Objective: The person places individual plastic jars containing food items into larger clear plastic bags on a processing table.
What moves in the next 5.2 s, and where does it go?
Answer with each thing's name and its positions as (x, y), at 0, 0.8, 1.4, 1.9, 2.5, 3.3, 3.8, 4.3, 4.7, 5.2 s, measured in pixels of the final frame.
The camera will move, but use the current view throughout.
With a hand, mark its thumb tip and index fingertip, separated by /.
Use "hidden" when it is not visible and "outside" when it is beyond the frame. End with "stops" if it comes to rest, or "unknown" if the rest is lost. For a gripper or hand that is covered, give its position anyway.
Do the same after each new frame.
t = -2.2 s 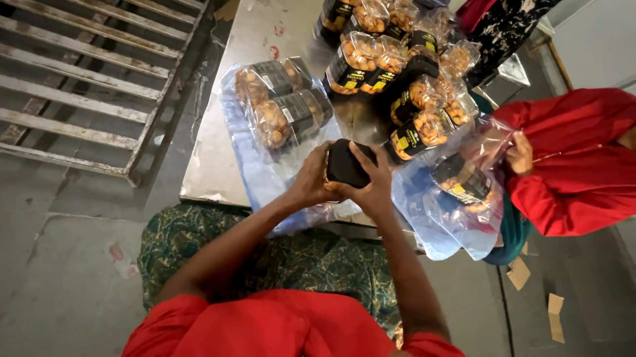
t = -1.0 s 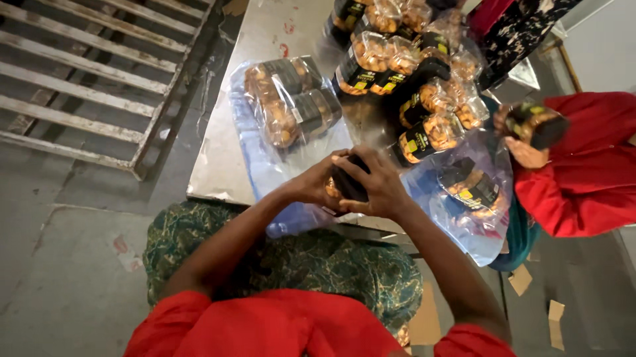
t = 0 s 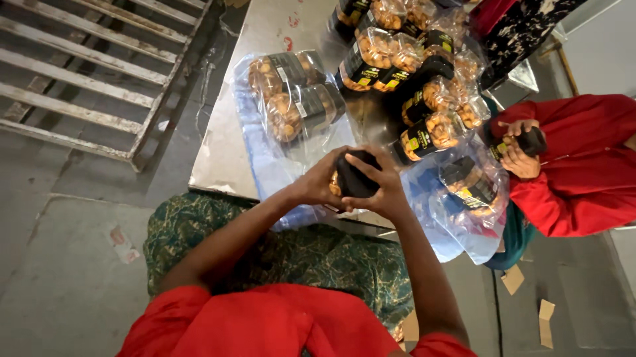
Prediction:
black-lidded cookie jar: (355, 176) (354, 173) (355, 172) (354, 171) (355, 170) (360, 170) (358, 172) (356, 171) (362, 169) (376, 183)
left hand: (349, 208)/(351, 148) (353, 197)/(349, 146) (352, 197)/(347, 145) (354, 194)/(347, 145) (355, 199)/(348, 143) (355, 199)/(351, 138) (354, 196)/(349, 145) (351, 203)/(351, 137) (347, 202)/(337, 136) (325, 209)/(329, 201)
right hand: (343, 202)/(348, 158) (339, 197)/(350, 154) (337, 192)/(352, 150) (333, 188)/(352, 150) (372, 175)/(375, 146) (339, 190)/(365, 153) (338, 188)/(365, 155) (397, 187)/(389, 156) (343, 193)/(366, 169) (376, 195)/(390, 177)

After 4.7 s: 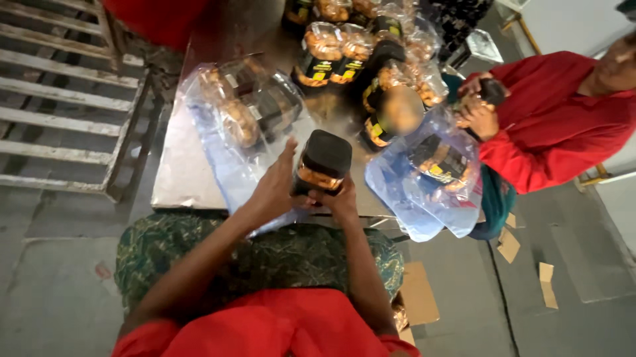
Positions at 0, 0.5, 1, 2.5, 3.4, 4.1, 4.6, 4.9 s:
black-lidded cookie jar: (322, 167) (340, 178) (328, 221) (280, 138) (270, 120) hidden hidden hidden
clear plastic bag of cookie jars: (248, 109) (248, 109) (247, 116) (253, 111) (245, 99) outside outside outside
left hand: (311, 201)/(288, 138) (292, 212)/(294, 203) (289, 200)/(304, 166) (277, 185)/(292, 164) (280, 172)/(283, 161) (279, 187)/(286, 173) (277, 197)/(283, 182) (277, 198)/(282, 183)
right hand: (310, 193)/(329, 166) (341, 189)/(353, 169) (342, 213)/(327, 195) (298, 213)/(289, 195) (287, 133)/(298, 107) (406, 1)/outside (367, 43)/(367, 43) (350, 58)/(350, 51)

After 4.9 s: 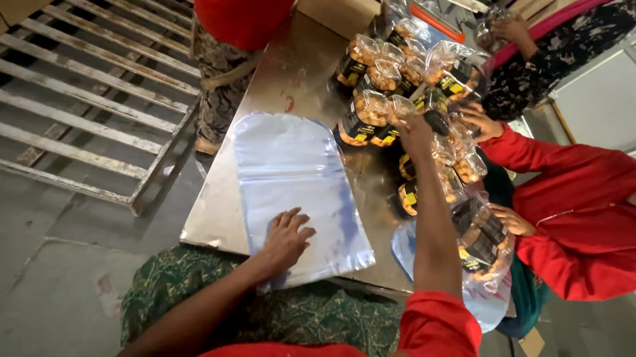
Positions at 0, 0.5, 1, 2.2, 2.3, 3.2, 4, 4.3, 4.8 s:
black-lidded cookie jar: (362, 119) (357, 120) (357, 165) (345, 226) (346, 229) (340, 235) (334, 235) (336, 241) (339, 236)
left hand: (306, 245)/(313, 232) (305, 245)/(313, 230) (307, 245)/(313, 230) (336, 248)/(329, 187) (336, 250)/(328, 189) (334, 256)/(333, 195) (337, 256)/(329, 197) (337, 261)/(334, 200) (343, 257)/(331, 199)
right hand: (398, 124)/(399, 117) (370, 121)/(380, 99) (361, 159)/(392, 144) (349, 255)/(372, 198) (347, 251)/(370, 195) (322, 247)/(347, 202) (311, 240)/(334, 202) (328, 262)/(335, 212) (318, 236)/(346, 205)

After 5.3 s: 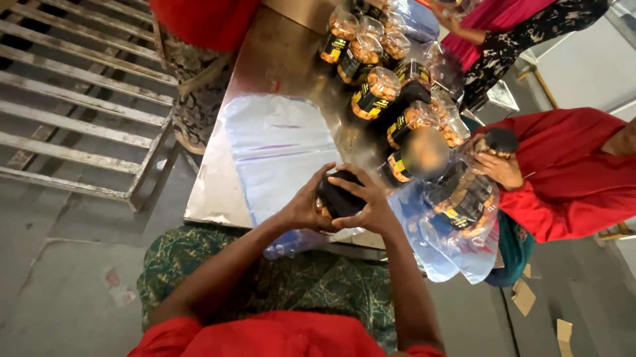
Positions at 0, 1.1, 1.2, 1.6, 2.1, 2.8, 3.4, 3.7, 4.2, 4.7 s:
right hand: (332, 225)/(331, 179) (323, 206)/(330, 175) (322, 199)/(334, 172) (338, 228)/(333, 176) (330, 222)/(333, 176) (325, 214)/(337, 171) (327, 213)/(337, 172) (325, 212)/(338, 172) (322, 209)/(338, 170) (389, 193)/(364, 171)

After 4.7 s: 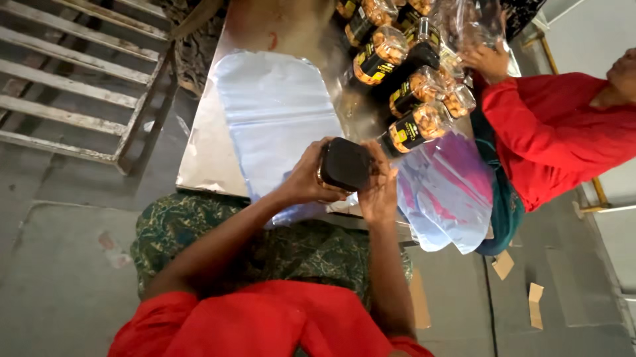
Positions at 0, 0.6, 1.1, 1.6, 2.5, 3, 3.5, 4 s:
black-lidded cookie jar: (344, 167) (344, 167) (341, 168) (341, 167) (352, 162) (367, 165) (346, 196) (332, 205)
clear plastic bag: (281, 131) (281, 131) (281, 131) (281, 131) (281, 131) (292, 134) stops
left hand: (342, 198)/(334, 138) (340, 200)/(333, 140) (341, 193)/(330, 142) (343, 192)/(328, 139) (296, 205)/(292, 190) (296, 186)/(292, 188) (298, 182)/(302, 165) (288, 189)/(290, 176)
right hand: (396, 171)/(371, 144) (329, 189)/(345, 145) (324, 188)/(342, 148) (324, 186)/(344, 147) (332, 185)/(360, 158) (345, 183)/(378, 159) (338, 223)/(357, 178) (327, 228)/(339, 176)

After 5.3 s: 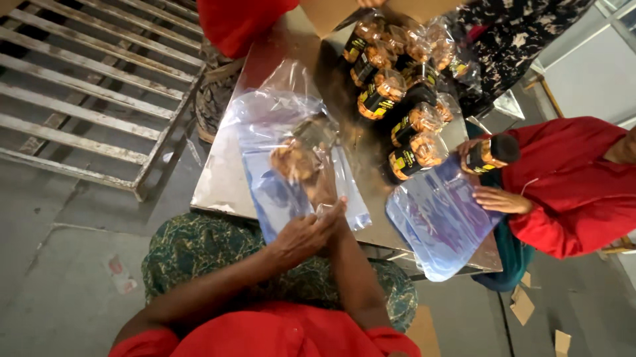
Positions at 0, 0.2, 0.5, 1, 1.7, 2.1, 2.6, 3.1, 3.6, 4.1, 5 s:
black-lidded cookie jar: (303, 149) (296, 155) (305, 148) (293, 121) (300, 112) (294, 114) stops
clear plastic bag: (298, 154) (296, 159) (300, 162) (303, 166) (306, 163) (302, 164) (305, 168) (298, 161) stops
black-lidded cookie jar: (415, 157) (415, 157) (415, 157) (415, 157) (415, 157) (415, 157) (421, 156) (407, 159) (335, 176) (341, 183) (343, 186)
left hand: (319, 230)/(339, 209) (325, 239)/(343, 215) (324, 248)/(340, 231) (335, 261)/(354, 236) (313, 248)/(337, 230) (309, 249)/(331, 229) (315, 256)/(340, 239) (351, 235)/(353, 195) (343, 201)/(327, 149) (340, 215)/(330, 156) (343, 216)/(336, 164)
right hand: (305, 172)/(313, 151) (302, 165)/(312, 144) (320, 147)/(327, 142) (299, 125)/(303, 119) (283, 134)/(326, 123) (322, 208)/(331, 183) (417, 157)/(453, 141) (435, 176)/(410, 161) (351, 197)/(334, 197) (345, 196)/(355, 158) (333, 211)/(338, 169)

